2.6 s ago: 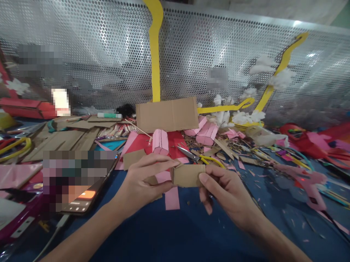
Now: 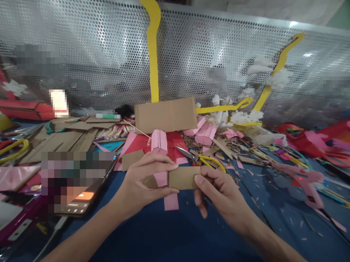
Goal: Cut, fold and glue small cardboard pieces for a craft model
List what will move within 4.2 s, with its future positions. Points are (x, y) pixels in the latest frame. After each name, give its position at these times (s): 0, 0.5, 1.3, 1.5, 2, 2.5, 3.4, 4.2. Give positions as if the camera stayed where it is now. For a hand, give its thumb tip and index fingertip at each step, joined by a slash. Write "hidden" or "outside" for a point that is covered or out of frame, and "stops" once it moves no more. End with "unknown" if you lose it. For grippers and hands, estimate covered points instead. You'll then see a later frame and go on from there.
left hand: (177, 189)/(178, 167) (177, 191)/(178, 167) (172, 179)/(171, 174) (172, 182)/(168, 177) (172, 184)/(168, 179) (179, 197)/(178, 165) (176, 190)/(178, 166) (177, 189)/(178, 165)
right hand: (194, 175)/(192, 187) (194, 175)/(191, 187) (197, 173)/(199, 189) (196, 174)/(196, 188) (196, 175)/(193, 187) (196, 173)/(192, 185) (193, 175)/(190, 184) (191, 178)/(186, 185)

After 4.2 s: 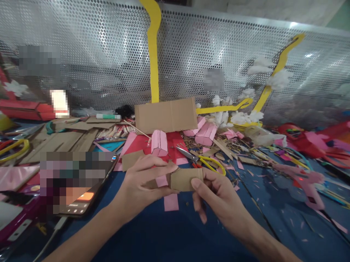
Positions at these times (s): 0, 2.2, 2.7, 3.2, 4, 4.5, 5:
small folded cardboard piece: (185, 179) (167, 149) (167, 149) (178, 165) (183, 176) (184, 178) (187, 178)
left hand: (177, 190)/(178, 166) (160, 157)/(160, 146) (160, 158)/(159, 146) (172, 175)/(171, 158) (176, 186)/(177, 167) (176, 189)/(178, 170) (178, 189)/(181, 169)

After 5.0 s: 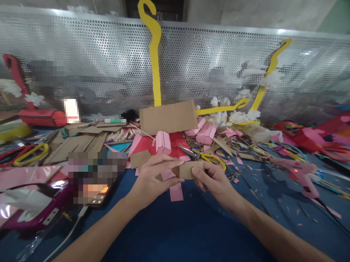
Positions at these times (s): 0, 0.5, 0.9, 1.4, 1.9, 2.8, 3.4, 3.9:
small folded cardboard piece: (189, 170) (189, 170) (189, 171) (189, 171) (188, 169) (187, 170) (190, 177) (188, 184)
left hand: (182, 179)/(184, 161) (182, 179)/(183, 163) (182, 179)/(183, 164) (181, 179)/(183, 164) (183, 179)/(184, 159) (183, 181)/(183, 163) (183, 183)/(181, 167) (183, 197)/(185, 171)
right hand: (193, 167)/(199, 183) (193, 167)/(196, 181) (193, 168)/(195, 181) (193, 168)/(193, 180) (194, 165)/(193, 177) (193, 167)/(190, 177) (195, 169)/(194, 183) (194, 175)/(195, 190)

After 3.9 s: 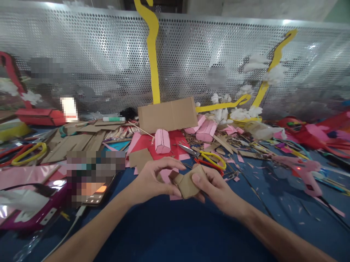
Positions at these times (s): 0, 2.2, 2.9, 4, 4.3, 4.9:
small folded cardboard piece: (187, 183) (168, 155) (165, 151) (163, 163) (166, 159) (171, 162)
scissors with red and yellow handles: (203, 156) (203, 156) (203, 156) (212, 146) (204, 152) (198, 159)
left hand: (182, 197)/(184, 170) (159, 151)/(163, 148) (158, 150)/(163, 148) (163, 152)/(170, 155) (164, 152)/(171, 152) (165, 154)/(179, 154)

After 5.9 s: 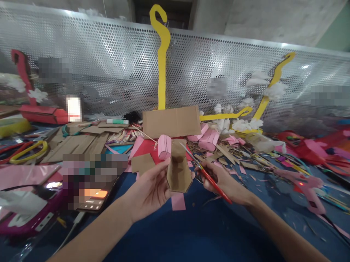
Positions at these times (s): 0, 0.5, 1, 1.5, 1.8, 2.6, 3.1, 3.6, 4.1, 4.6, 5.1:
small folded cardboard piece: (179, 169) (180, 171) (180, 171) (182, 171) (183, 171) (183, 171) (183, 172) (183, 172) (183, 173) (185, 177) (179, 166)
scissors with red and yellow handles: (201, 169) (201, 170) (201, 170) (201, 170) (201, 170) (201, 170) (201, 170) (201, 170) (200, 171) (202, 172) (210, 166)
left hand: (170, 160)/(182, 161) (171, 162)/(183, 163) (171, 163)/(182, 164) (172, 162)/(184, 165) (171, 163)/(184, 165) (171, 162)/(184, 165) (171, 162)/(184, 165) (171, 161)/(183, 165) (172, 161)/(183, 167) (175, 164)/(182, 171) (170, 156)/(175, 160)
right hand: (198, 184)/(200, 176) (198, 182)/(200, 178) (198, 182)/(200, 178) (198, 183)/(200, 178) (198, 183)/(200, 179) (197, 186)/(199, 180) (198, 187)/(199, 180) (197, 188)/(198, 180) (197, 187)/(198, 178) (200, 196)/(198, 173) (206, 182)/(199, 163)

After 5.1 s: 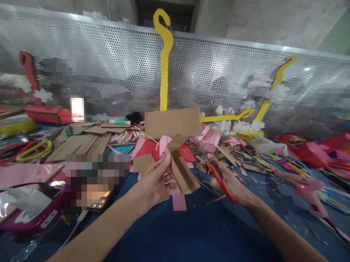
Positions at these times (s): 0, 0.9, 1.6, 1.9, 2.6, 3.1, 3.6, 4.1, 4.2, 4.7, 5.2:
small folded cardboard piece: (181, 167) (174, 155) (176, 158) stops
scissors with red and yellow handles: (211, 167) (201, 179) (201, 178) (201, 179) (201, 180) (200, 180) (200, 181) stops
left hand: (172, 156)/(177, 161) (173, 168)/(164, 168) (171, 169)/(165, 172) (172, 169)/(166, 173) (172, 169)/(165, 174) (171, 169)/(164, 174) stops
right hand: (207, 183)/(200, 164) (201, 193)/(197, 188) (201, 189)/(199, 190) (202, 190)/(199, 190) (201, 193)/(202, 192) (200, 192)/(201, 192) (202, 194)/(204, 193) (201, 194)/(203, 193) (201, 193)/(203, 194) (198, 195)/(203, 194) (196, 198)/(202, 193)

